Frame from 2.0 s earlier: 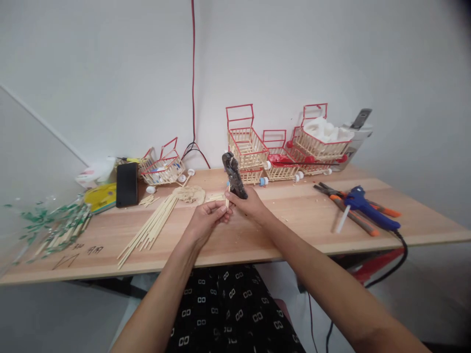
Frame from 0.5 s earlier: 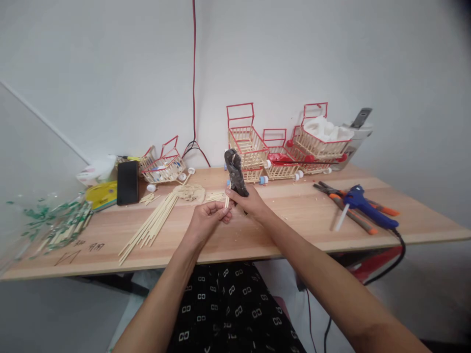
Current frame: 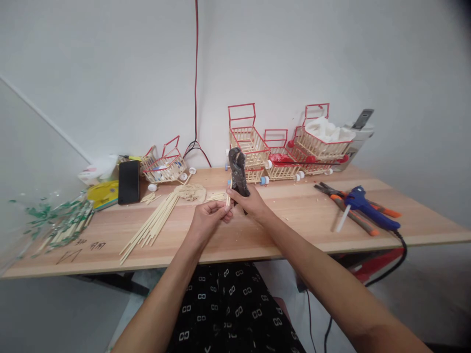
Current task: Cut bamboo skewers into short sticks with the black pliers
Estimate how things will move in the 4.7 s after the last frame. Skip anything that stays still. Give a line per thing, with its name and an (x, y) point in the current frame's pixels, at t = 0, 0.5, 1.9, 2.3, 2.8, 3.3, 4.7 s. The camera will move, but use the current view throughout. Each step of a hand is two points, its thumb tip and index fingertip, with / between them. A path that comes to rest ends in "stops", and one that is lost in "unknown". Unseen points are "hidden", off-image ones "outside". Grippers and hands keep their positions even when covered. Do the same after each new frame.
black pliers: (238, 172) (235, 173) (232, 209) (228, 212) (226, 212) (227, 223) (224, 228)
bamboo skewer: (231, 188) (230, 189) (223, 169) (233, 180) (237, 181) (237, 201) (236, 201)
short bamboo stick: (227, 201) (227, 202) (200, 202) (205, 209) (209, 211) (217, 222) hidden
left hand: (232, 207)/(231, 209) (227, 202)/(232, 208) (201, 209)/(201, 225) (204, 215)/(201, 232) (206, 217)/(207, 228) (207, 234)/(214, 236) (207, 239)/(213, 234)
right hand: (226, 190)/(232, 197) (227, 191)/(234, 198) (235, 221)/(243, 237) (230, 220)/(236, 236) (228, 220)/(239, 236) (230, 228)/(251, 247) (224, 233)/(251, 249)

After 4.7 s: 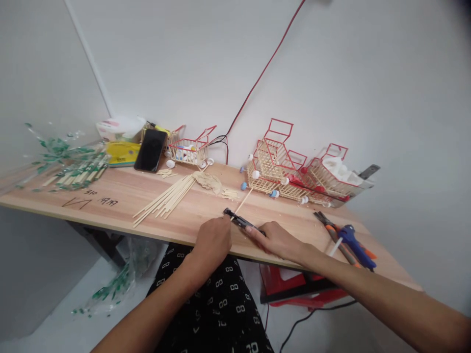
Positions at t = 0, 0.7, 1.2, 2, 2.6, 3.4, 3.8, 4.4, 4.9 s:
black pliers: (242, 223) (240, 222) (256, 209) (268, 192) (268, 191) (289, 190) (292, 190) (277, 191) (264, 210)
bamboo skewer: (242, 202) (240, 203) (231, 198) (231, 198) (227, 183) (261, 194) (262, 193) (246, 180) (244, 178)
short bamboo stick: hidden hidden hidden (225, 182) (240, 191) (266, 209) (267, 207) (248, 194) (242, 192)
left hand: (221, 227)/(225, 225) (221, 227)/(224, 224) (215, 199)/(214, 206) (222, 184)/(220, 188) (220, 183)/(219, 186) (270, 214)/(263, 217) (271, 213)/(268, 215) (252, 200)/(246, 204) (245, 199)/(241, 205)
right hand: (244, 227)/(262, 248) (245, 225)/(261, 245) (265, 212)/(264, 236) (278, 193)/(258, 208) (276, 195)/(258, 208) (269, 196)/(266, 200) (272, 196)/(268, 200) (271, 198)/(261, 206) (273, 220)/(266, 232)

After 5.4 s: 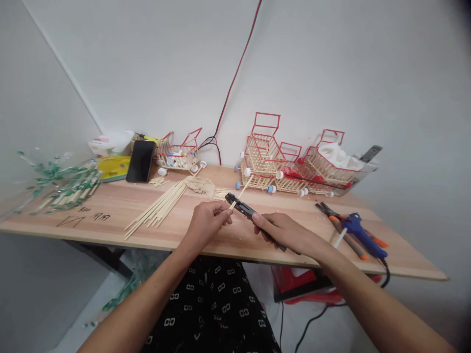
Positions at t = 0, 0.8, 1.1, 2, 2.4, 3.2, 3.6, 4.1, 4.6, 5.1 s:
black pliers: (247, 211) (235, 219) (234, 219) (260, 187) (259, 188) (262, 188) (271, 183) (307, 191) (304, 182) (270, 186)
bamboo skewer: (241, 191) (232, 204) hidden hidden hidden (242, 198) (246, 208) (217, 203) (225, 197) (251, 208)
short bamboo stick: (232, 206) (225, 217) (223, 217) (223, 182) (227, 187) (237, 201) (242, 209) (214, 202) (220, 200) (250, 207)
bundle of beige twine: (201, 186) (201, 186) (201, 186) (200, 187) (200, 187) hidden hidden (270, 196) (271, 195) (284, 203)
left hand: (233, 211)/(232, 220) (221, 222)/(222, 232) (221, 222)/(222, 231) (218, 184)/(219, 187) (189, 194)/(189, 197) (243, 208)/(236, 210) (247, 217)/(246, 215) (221, 208)/(221, 209) (228, 207)/(226, 207) (258, 213)/(256, 215)
right hand: (252, 217)/(257, 236) (238, 223)/(258, 243) (238, 222)/(258, 239) (267, 190)/(251, 204) (267, 190)/(251, 204) (252, 200)/(245, 204) (258, 196)/(250, 194) (304, 186)/(292, 186) (285, 187)/(279, 188) (254, 198)/(255, 206)

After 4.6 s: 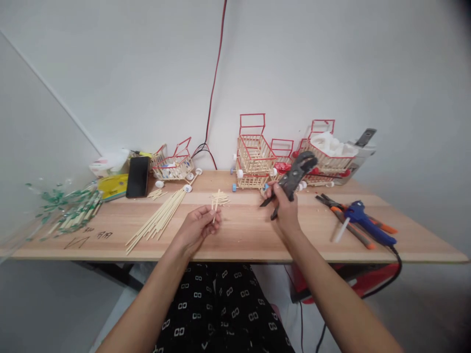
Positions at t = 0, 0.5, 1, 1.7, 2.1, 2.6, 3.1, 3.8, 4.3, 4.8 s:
black pliers: (293, 177) (261, 186) (261, 185) (259, 184) (258, 187) (258, 187) (258, 187) (256, 187) (251, 214) (242, 215)
bamboo skewer: (217, 202) (246, 210) (248, 207) (244, 198) (248, 198) (247, 202) (246, 203) (232, 196) (230, 196) (231, 204)
short bamboo stick: (213, 206) (243, 209) (245, 210) (241, 205) (244, 207) (243, 213) (244, 212) (229, 205) (225, 206) (226, 212)
bundle of beige twine: (266, 194) (279, 201) stops
left hand: (220, 212)/(220, 212) (250, 214)/(250, 216) (249, 216)/(255, 220) (248, 211)/(247, 217) (252, 210)/(249, 217) (246, 222)/(247, 223) (246, 220)/(248, 224) (236, 208)/(235, 218) (225, 211)/(227, 225) (224, 218)/(224, 229)
right hand: (275, 185)/(270, 187) (247, 199)/(249, 208) (247, 199)/(251, 207) (247, 199)/(247, 207) (244, 202)/(247, 209) (245, 201)/(246, 208) (245, 200)/(248, 208) (250, 199)/(252, 209) (250, 222)/(264, 241) (240, 220)/(253, 239)

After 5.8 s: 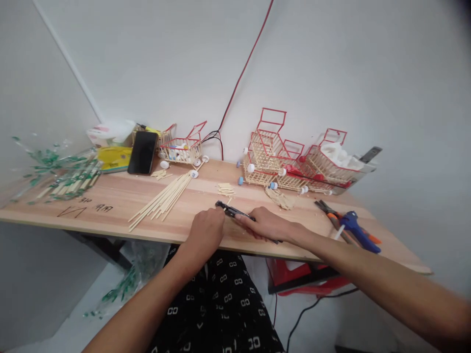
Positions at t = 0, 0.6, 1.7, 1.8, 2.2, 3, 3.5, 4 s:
black pliers: (234, 212) (230, 214) (269, 179) stops
bamboo skewer: hidden hidden hidden hidden hidden hidden (233, 162) (251, 196)
short bamboo stick: hidden hidden (226, 179) (227, 179) (220, 160) (226, 160) (230, 160) (249, 191)
left hand: (216, 218)/(218, 219) (214, 221)/(216, 218) (224, 180)/(222, 184) (225, 180)/(222, 184) (216, 162)/(215, 166) (219, 159)/(217, 161) (235, 165)/(233, 167) (260, 199)/(253, 201)
right hand: (235, 215)/(254, 236) (233, 217)/(253, 235) (274, 185)/(255, 193) (272, 185)/(253, 194) (269, 185)/(250, 194) (273, 183)/(251, 192) (260, 183)/(252, 193) (253, 192)/(250, 193)

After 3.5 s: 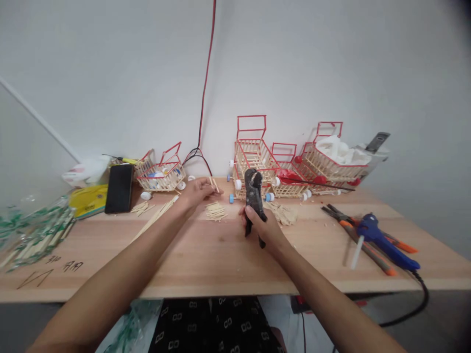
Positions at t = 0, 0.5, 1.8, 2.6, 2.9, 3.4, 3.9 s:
black pliers: (254, 197) (252, 201) (240, 211) (230, 227) (229, 229) (263, 194) (252, 199)
bamboo skewer: (215, 184) (237, 227) hidden hidden hidden (225, 233) hidden
short bamboo stick: (211, 182) (232, 223) hidden hidden hidden (221, 231) hidden
left hand: (218, 187)/(217, 190) (244, 233)/(240, 233) (239, 229)/(238, 233) (234, 231)/(231, 229) (233, 236)/(230, 231) (229, 237)/(230, 233) (182, 228)/(180, 230)
right hand: (247, 207)/(242, 219) (239, 221)/(238, 220) (232, 235)/(227, 220) (228, 243)/(224, 224) (227, 244)/(223, 224) (254, 206)/(246, 206) (245, 213)/(242, 213)

